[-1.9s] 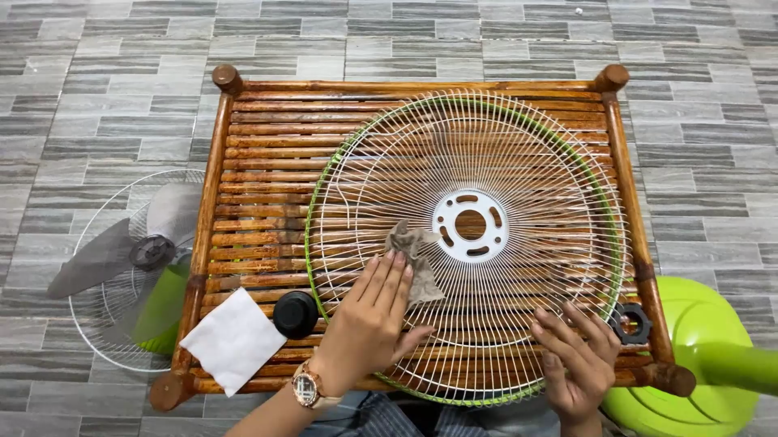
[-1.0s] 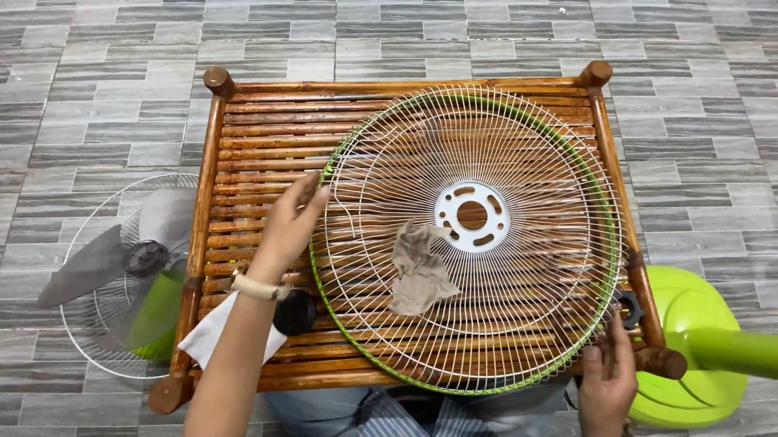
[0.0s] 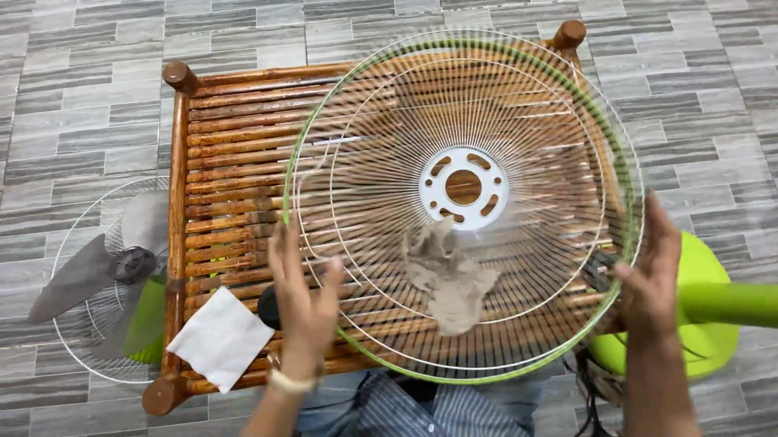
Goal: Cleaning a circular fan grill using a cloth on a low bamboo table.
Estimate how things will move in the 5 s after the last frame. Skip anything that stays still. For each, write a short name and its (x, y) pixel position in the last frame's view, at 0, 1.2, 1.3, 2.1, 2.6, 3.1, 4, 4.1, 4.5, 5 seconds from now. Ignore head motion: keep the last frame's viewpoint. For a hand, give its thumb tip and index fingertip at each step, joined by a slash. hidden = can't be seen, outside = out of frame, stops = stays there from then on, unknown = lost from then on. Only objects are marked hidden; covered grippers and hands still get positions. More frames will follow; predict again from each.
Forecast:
white wire fan grill with green rim: (463, 198) (451, 198) (451, 194) (449, 190) (450, 193) (446, 195) (439, 197) (440, 197) (436, 193) (443, 194)
crumpled dirty gray cloth: (447, 277) (469, 276) (469, 276) (469, 233) (464, 280) (459, 238) (464, 210) (457, 218) (456, 253) (515, 238)
left hand: (339, 257)/(295, 213) (439, 342)/(441, 319) stops
right hand: (614, 267)/(652, 194) (456, 386)/(449, 297) (459, 390)/(449, 303) (446, 324)/(444, 237) (452, 401)/(440, 299) (432, 325)/(429, 238) (430, 278)/(443, 200) (427, 290)/(437, 211) (478, 266)/(483, 219) (553, 236)/(548, 238)

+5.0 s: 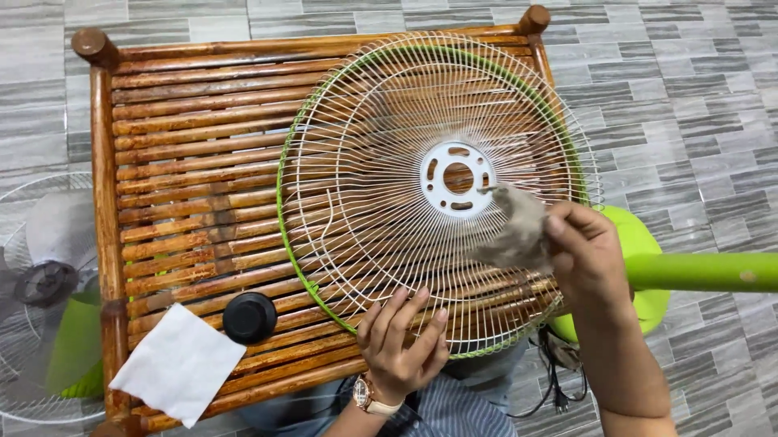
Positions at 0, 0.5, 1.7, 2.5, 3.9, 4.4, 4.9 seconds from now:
white wire fan grill with green rim: (451, 188) (450, 187) (452, 191) (454, 195) (458, 218) (453, 193) (448, 197)
crumpled dirty gray cloth: (517, 229) (504, 195) (428, 211) (446, 170) (608, 240) (599, 147) (448, 209)
left hand: (445, 334)/(446, 312) (446, 331)/(445, 311) (445, 332)/(448, 312) (454, 332)/(455, 311) (331, 263)/(299, 223) (381, 304)/(334, 280) (438, 344)/(434, 322)
right hand: (551, 225)/(546, 228) (515, 231)/(519, 225) (469, 262)/(444, 220) (460, 246)/(451, 186) (599, 271)/(602, 261) (590, 180)/(597, 169) (454, 269)/(457, 229)

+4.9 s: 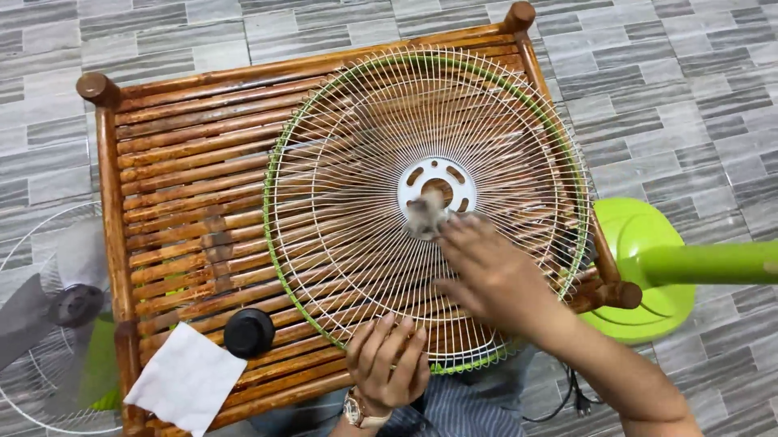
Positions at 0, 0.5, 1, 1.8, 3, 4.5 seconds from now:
crumpled dirty gray cloth: (428, 216) (427, 289) (418, 229) (413, 249) (425, 221) (453, 304)
right hand: (437, 277)/(440, 236) (425, 392)/(433, 312) (417, 315)/(431, 240) (421, 338)/(424, 249) (418, 316)/(434, 238) (469, 361)/(474, 311)

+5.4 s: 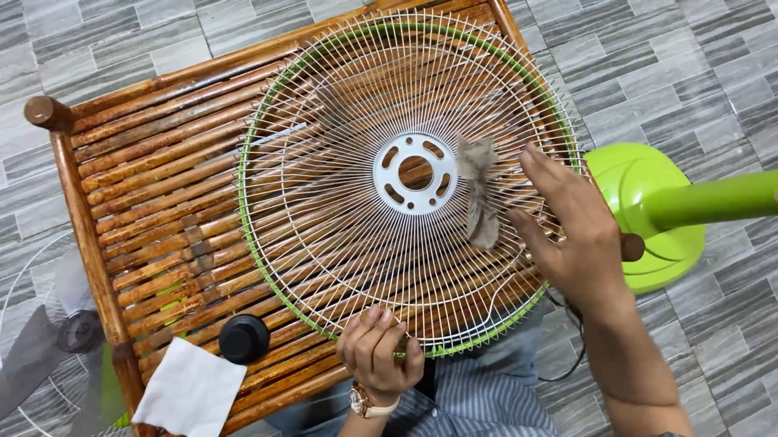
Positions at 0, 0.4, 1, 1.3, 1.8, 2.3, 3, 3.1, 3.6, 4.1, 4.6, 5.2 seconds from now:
crumpled dirty gray cloth: (479, 192) (451, 192) (600, 193) (603, 272) (587, 274) (611, 161) (485, 202) (455, 204) (441, 207) (463, 250) (480, 287) (431, 214)
left hand: (415, 339)/(402, 325) (416, 340)/(405, 325) (285, 273)/(264, 255) (246, 178)/(231, 160) (258, 178)/(248, 179) (280, 252)/(277, 259) (445, 337)/(447, 334) (478, 341)/(470, 323) (479, 338)/(470, 317) (482, 335)/(469, 312) (484, 335)/(469, 314) (498, 331)/(467, 311)
right hand: (505, 214)/(523, 158) (459, 228)/(444, 195) (616, 200)/(614, 181) (606, 278)/(596, 239) (597, 272)/(579, 253) (628, 146)/(621, 158) (498, 199)/(493, 180) (451, 200)/(461, 191) (445, 221)/(443, 213) (470, 257)/(467, 250) (490, 294)/(480, 279) (429, 214)/(436, 208)

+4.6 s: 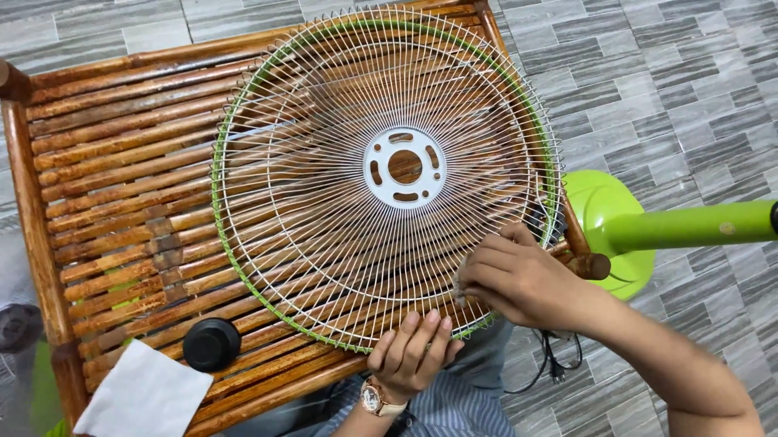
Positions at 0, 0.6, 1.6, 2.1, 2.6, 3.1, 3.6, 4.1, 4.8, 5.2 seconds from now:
crumpled dirty gray cloth: (462, 289) (415, 215) (411, 210) (434, 297) (404, 211) (417, 305) (398, 210) (400, 278) (388, 309) (585, 277)
left hand: (460, 339)/(446, 318) (473, 336)/(444, 315) (471, 337)/(445, 314) (468, 334)/(444, 315) (470, 335)/(446, 315) (461, 335)/(446, 320) (471, 337)/(449, 318) (470, 337)/(449, 321) (458, 330)/(446, 322) (362, 337)/(332, 316)
right hand: (471, 297)/(461, 282) (412, 216)/(420, 210) (410, 206)/(412, 200) (439, 294)/(438, 290) (398, 200)/(407, 196) (423, 302)/(421, 297) (392, 200)/(401, 194) (397, 286)/(398, 280) (387, 308)/(387, 301) (593, 283)/(606, 265)

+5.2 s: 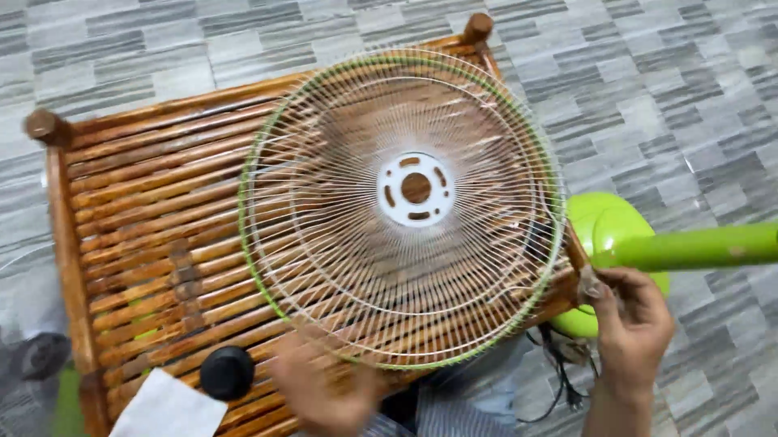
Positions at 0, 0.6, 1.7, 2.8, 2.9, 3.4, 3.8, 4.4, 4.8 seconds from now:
white wire fan grill with green rim: (410, 199) (403, 204) (393, 199) (388, 198) (389, 198) (389, 200) (390, 202) (391, 204) (388, 209)
crumpled dirty gray cloth: (590, 286) (540, 298) (411, 229) (413, 275) (414, 280) (411, 271) (413, 281) (412, 240) (395, 268)
left hand: (376, 355)/(347, 335) (298, 305)/(251, 284) (469, 352)/(454, 340) (472, 353)/(449, 338) (472, 353)/(450, 339) (472, 356)/(450, 340) (472, 355)/(452, 342) (474, 362)/(452, 346) (473, 364)/(450, 347)
right hand: (598, 292)/(608, 274) (540, 294)/(543, 258) (409, 239)/(410, 234) (422, 281)/(411, 271) (423, 288)/(412, 283) (415, 265)/(408, 264) (418, 280)/(412, 284) (409, 237)/(409, 237) (395, 263)/(392, 260)

